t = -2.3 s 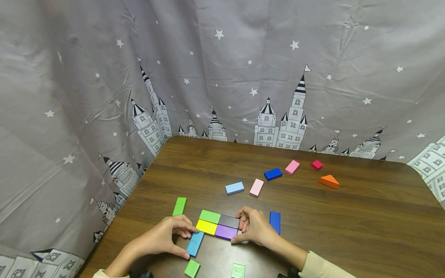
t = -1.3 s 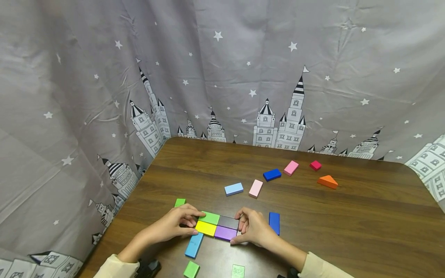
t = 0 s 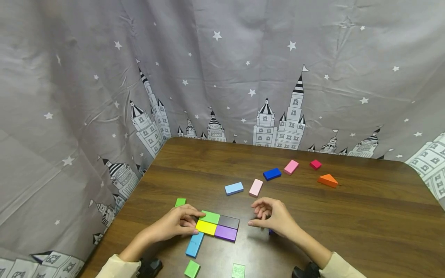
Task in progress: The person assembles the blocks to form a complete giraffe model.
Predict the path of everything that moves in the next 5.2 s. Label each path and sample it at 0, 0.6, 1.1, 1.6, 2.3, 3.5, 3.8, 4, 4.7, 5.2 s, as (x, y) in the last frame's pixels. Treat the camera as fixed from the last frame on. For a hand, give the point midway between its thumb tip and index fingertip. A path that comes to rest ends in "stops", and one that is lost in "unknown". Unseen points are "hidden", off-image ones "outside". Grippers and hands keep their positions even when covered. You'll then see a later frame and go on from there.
dark blue rectangular block: (272, 232) (272, 232) (274, 223) (274, 223) (263, 224) (226, 251) stops
right hand: (242, 215) (262, 216) (266, 221) (267, 224) (256, 225) (219, 251) (219, 253) stops

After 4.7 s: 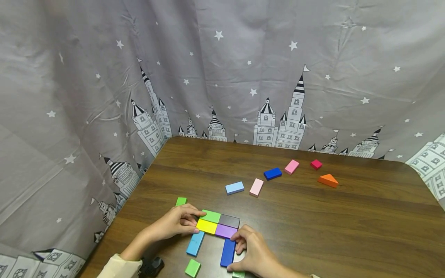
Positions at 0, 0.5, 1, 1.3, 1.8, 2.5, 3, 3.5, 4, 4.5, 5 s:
left hand: (195, 222) (195, 221) (195, 221) (195, 221) (195, 222) (188, 234) (186, 265) (185, 270) (184, 269) (183, 268) (179, 265)
right hand: (219, 254) (220, 254) (219, 254) (219, 254) (220, 251) (224, 231) stops

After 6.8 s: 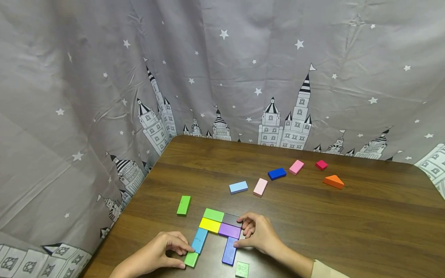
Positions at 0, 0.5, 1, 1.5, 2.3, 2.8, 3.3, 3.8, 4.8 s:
pale green square block: (242, 269) (242, 269) (242, 269) (242, 269) (242, 270) (238, 272) (233, 275) (228, 274) (224, 270)
left hand: (182, 257) (183, 256) (184, 242) stops

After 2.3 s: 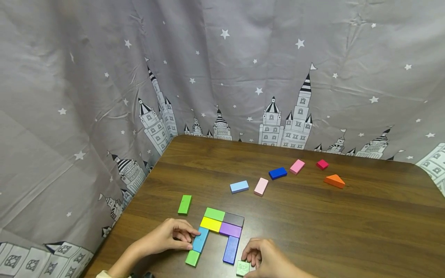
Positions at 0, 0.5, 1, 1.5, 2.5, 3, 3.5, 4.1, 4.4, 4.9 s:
pale green square block: (243, 269) (239, 271) (234, 273) (229, 273) (225, 269) stops
left hand: (188, 240) (188, 240) (187, 240) (188, 240) (188, 240) (187, 236) (179, 200) (180, 198) (180, 201) (181, 206)
right hand: (234, 268) (231, 272) (226, 275) (223, 274) (221, 262) (226, 236) stops

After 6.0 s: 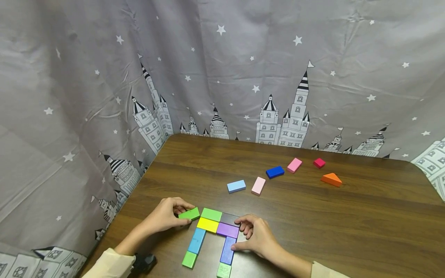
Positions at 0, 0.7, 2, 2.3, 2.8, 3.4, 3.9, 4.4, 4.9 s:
pale pink rectangular block: (258, 185) (258, 185) (258, 185) (258, 185) (259, 185) (259, 185) (259, 189) (255, 203) (252, 218)
left hand: (184, 213) (188, 214) (198, 216) stops
right hand: (225, 236) (225, 236) (237, 210) (247, 191) (250, 184) (251, 187) (251, 191) (247, 205) (243, 220)

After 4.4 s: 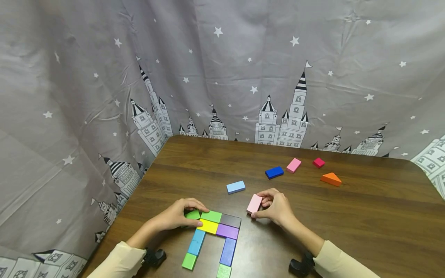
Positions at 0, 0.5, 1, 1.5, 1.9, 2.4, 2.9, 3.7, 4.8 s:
pale pink rectangular block: (254, 204) (251, 219) (249, 221) stops
right hand: (247, 206) (243, 221) (240, 223) (240, 223) (239, 222) (240, 202) (233, 189) (226, 188) (228, 187)

